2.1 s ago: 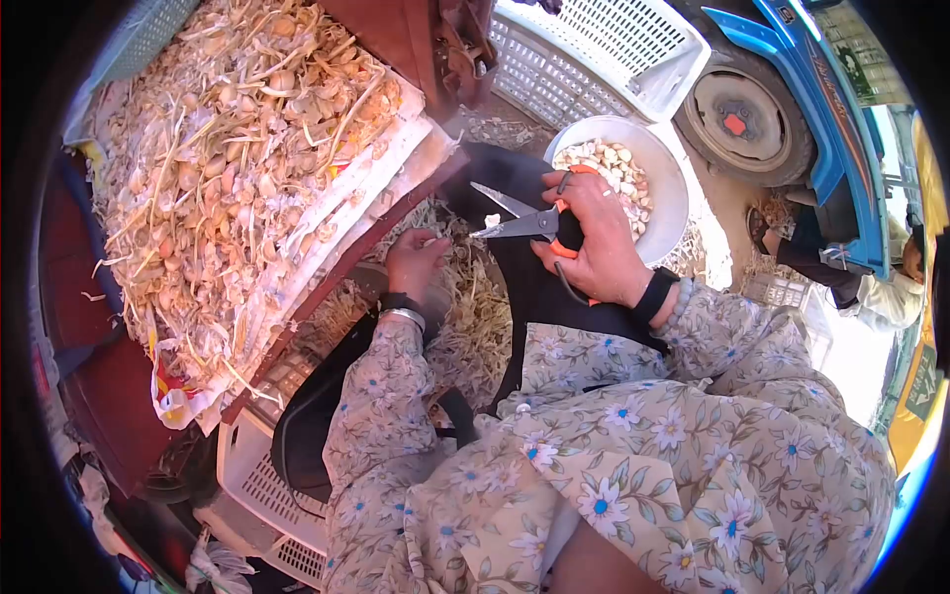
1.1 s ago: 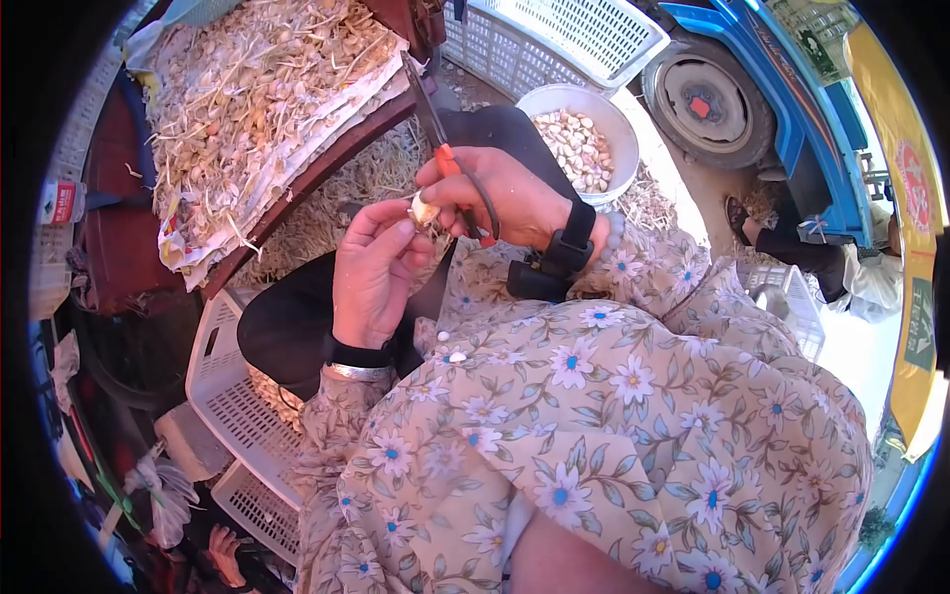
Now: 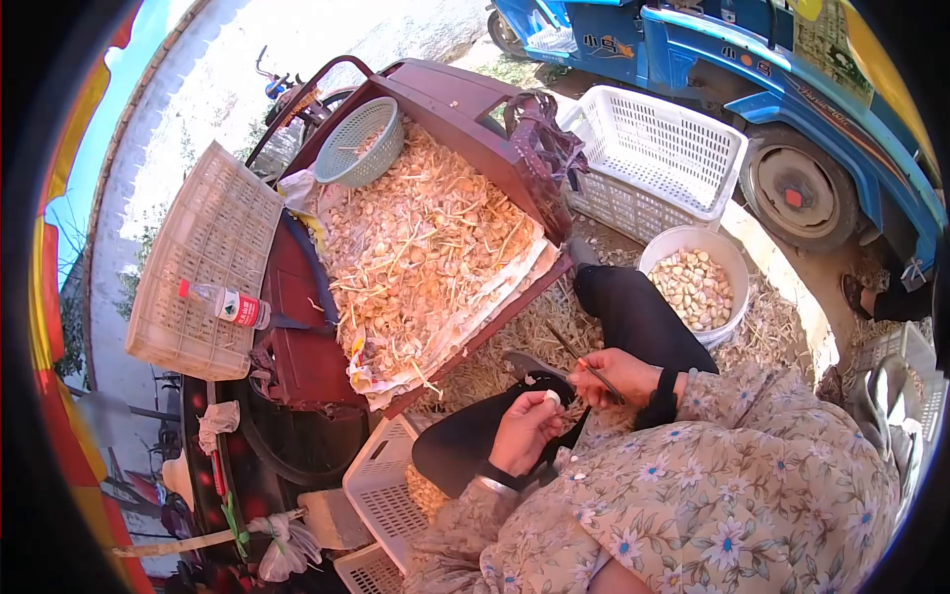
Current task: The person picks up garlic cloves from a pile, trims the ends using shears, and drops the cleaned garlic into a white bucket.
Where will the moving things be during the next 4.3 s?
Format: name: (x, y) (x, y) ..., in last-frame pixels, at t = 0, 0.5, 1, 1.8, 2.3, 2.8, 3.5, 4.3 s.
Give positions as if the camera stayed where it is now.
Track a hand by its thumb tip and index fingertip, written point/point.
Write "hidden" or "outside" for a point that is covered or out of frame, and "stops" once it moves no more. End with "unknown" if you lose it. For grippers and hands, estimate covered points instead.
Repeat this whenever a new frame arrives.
orange-handled shears: (583, 364) (606, 335) (586, 339) (637, 396) (493, 301) (436, 264) (439, 249) (426, 261)
left hand: (550, 401)/(551, 398) (339, 214)/(336, 211) (378, 483)/(364, 472) (578, 559)/(605, 532) (430, 522)/(416, 490) (387, 272)/(359, 260) (405, 303)/(394, 285) (436, 294)/(420, 279)
right hand: (571, 381)/(581, 387) (592, 346)/(600, 357) (580, 352)/(581, 359) (637, 472)/(585, 417) (504, 372)/(491, 366) (428, 272)/(427, 285) (430, 263)/(434, 271) (421, 286)/(431, 281)

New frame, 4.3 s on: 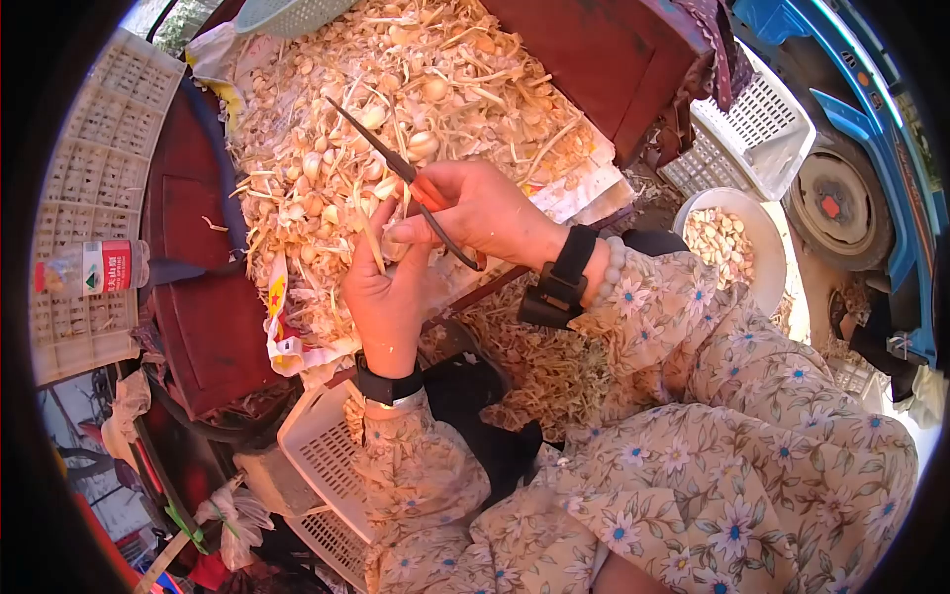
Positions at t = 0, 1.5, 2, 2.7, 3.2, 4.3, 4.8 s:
orange-handled shears: (411, 175) (449, 206) (545, 195) (473, 230) (475, 250) (483, 199) (481, 218)
garlic clove: (389, 267) (444, 248) (426, 252) (378, 253) (373, 264) (457, 253) (439, 272)
dry garlic stalk: (371, 238) (456, 252) (558, 237) hidden hidden hidden hidden
left hand: (422, 239)/(390, 202) (422, 241)/(433, 223) (424, 257)/(415, 227) (380, 262)/(362, 227) (374, 270)/(356, 242) (422, 242)/(432, 231) (414, 246)/(423, 229)
right hand: (400, 230)/(417, 214) (453, 253)/(479, 228) (537, 274)/(504, 262) (487, 253)/(499, 210) (476, 281)/(502, 244) (470, 257)/(470, 217) (470, 264)/(488, 232)

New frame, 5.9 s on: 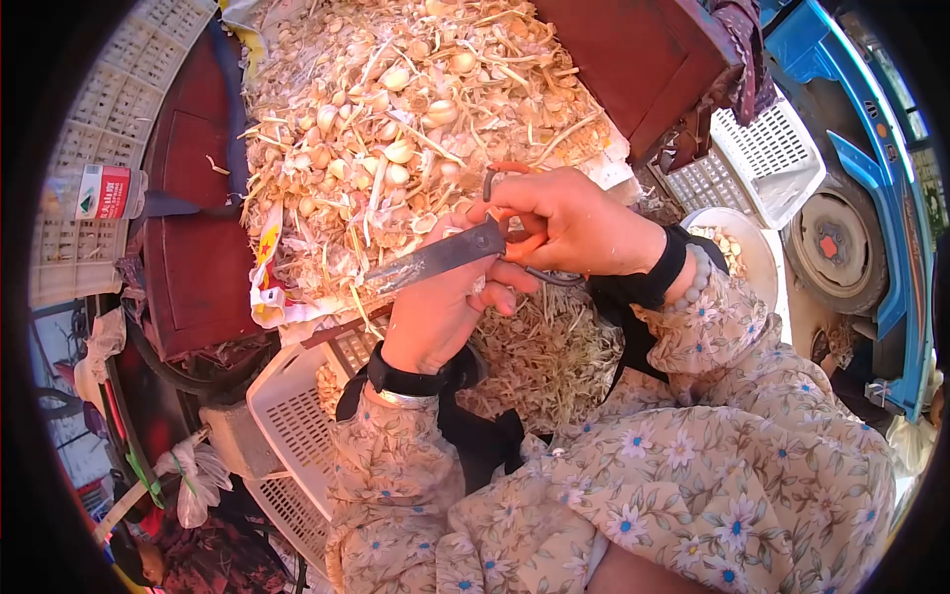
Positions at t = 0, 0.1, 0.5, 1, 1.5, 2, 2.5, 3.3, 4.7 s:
orange-handled shears: (490, 238) (479, 247) (506, 217) (549, 133) (533, 129) (488, 172) (482, 186) (493, 159) hidden
garlic clove: (475, 282) (468, 287) (330, 372) hidden hidden hidden hidden hidden hidden
garlic clove: hidden hidden hidden hidden hidden (346, 209) (372, 224) hidden hidden
left hand: (488, 232)/(497, 220) (484, 237)/(490, 226) (354, 373)/(343, 373) (349, 229)/(346, 217) (372, 199)/(366, 178) (321, 188)/(338, 186) (341, 215)/(369, 198) (400, 182)/(386, 163) unknown
right hand: (509, 256)/(505, 224) (491, 265)/(491, 231) (511, 253)/(530, 234) (528, 170)/(522, 163) (519, 166)/(501, 157) (494, 219)/(502, 195) (489, 231)/(497, 199) (493, 208)/(507, 180) unknown

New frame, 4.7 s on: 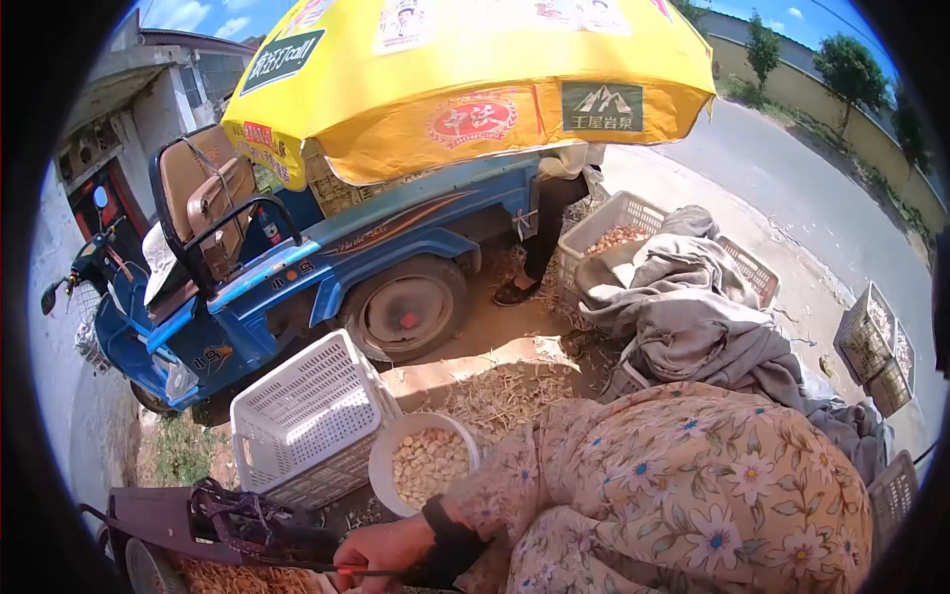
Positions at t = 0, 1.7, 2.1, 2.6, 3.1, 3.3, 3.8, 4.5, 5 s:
orange-handled shears: hidden (411, 553) outside outside outside outside outside outside outside

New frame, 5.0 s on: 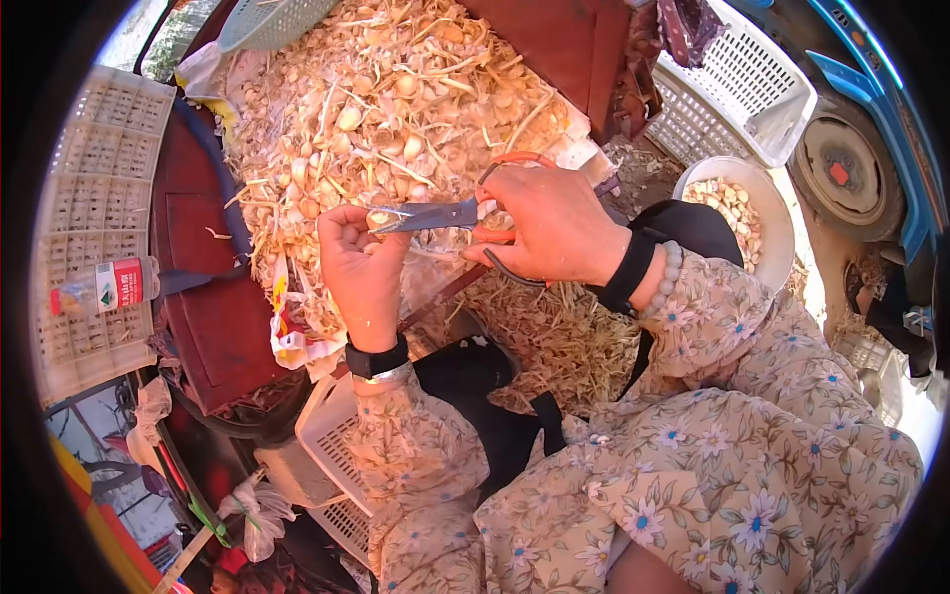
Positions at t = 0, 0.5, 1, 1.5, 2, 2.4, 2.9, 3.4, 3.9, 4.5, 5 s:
orange-handled shears: (466, 214) (464, 230) (470, 226) (475, 219) (478, 205) (487, 174) (476, 168) (486, 160) (471, 165) (464, 172) (461, 183)
garlic clove: (380, 220) (383, 236) (386, 226) (392, 228) (299, 420) hidden hidden hidden hidden hidden hidden
papery garlic husks: hidden hidden hidden hidden hidden hidden (402, 229) (452, 274) hidden hidden hidden
left hand: (398, 223)/(362, 212) (406, 242)/(372, 229) (386, 232)/(375, 209) (398, 239)/(376, 216) (312, 417)/(302, 403) (336, 347)/(323, 331) (414, 245)/(395, 230) (454, 298)/(449, 284) (365, 277)/(352, 267) (462, 331)/(457, 311) (375, 225)/(359, 216)
right hand: (476, 254)/(495, 198) (469, 270)/(493, 222) (471, 266)/(504, 239) (481, 266)/(508, 210) (469, 257)/(502, 219) (464, 204)/(496, 208) (456, 195)/(509, 206) (468, 184)/(490, 204) (457, 195)/(515, 204) (451, 215)/(491, 212) (451, 223)/(496, 213)

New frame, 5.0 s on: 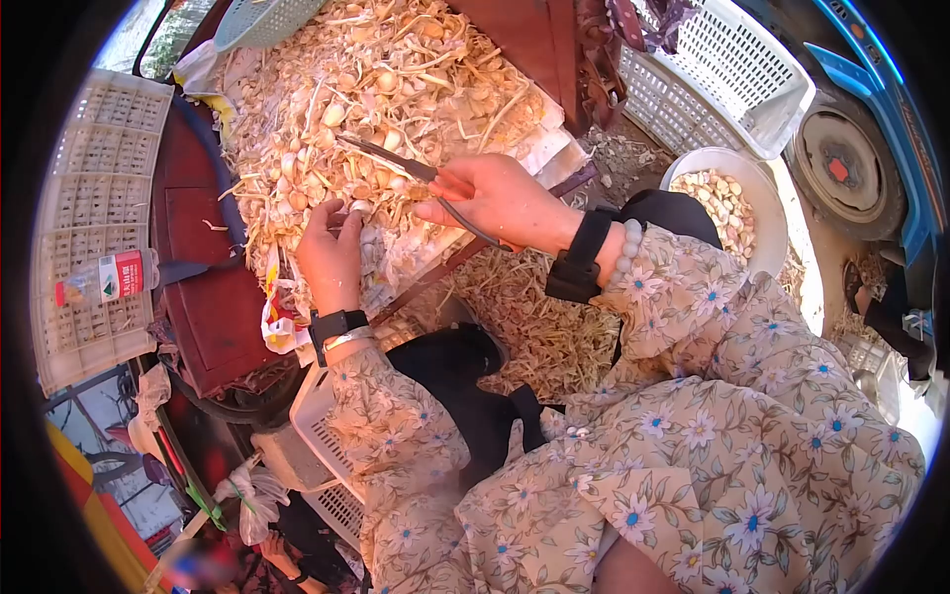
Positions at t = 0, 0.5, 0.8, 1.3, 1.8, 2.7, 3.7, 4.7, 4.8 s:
orange-handled shears: (430, 175) (425, 193) (423, 184) (436, 165) (452, 170) (431, 222) (418, 226) (430, 200) (431, 205)
garlic clove: (361, 209) (366, 215) (338, 213) (426, 223) (425, 229) hidden hidden hidden hidden
garlic clove: hidden hidden hidden hidden hidden hidden hidden (351, 379) (340, 420)
left hand: (358, 215)/(343, 207) (370, 222)/(364, 202) (338, 214)/(345, 208) (411, 213)/(423, 203) (411, 224)/(423, 205) (362, 262)/(358, 249) (359, 252)/(352, 239) (339, 386)/(328, 368) (344, 423)/(337, 412)
right hand: (420, 213)/(466, 203) (424, 237)/(455, 214) (423, 235)/(449, 208) (428, 211)/(432, 187) (430, 207)/(429, 195) (429, 257)/(468, 231) (430, 263)/(450, 235) (436, 248)/(432, 226) (435, 253)/(443, 232)

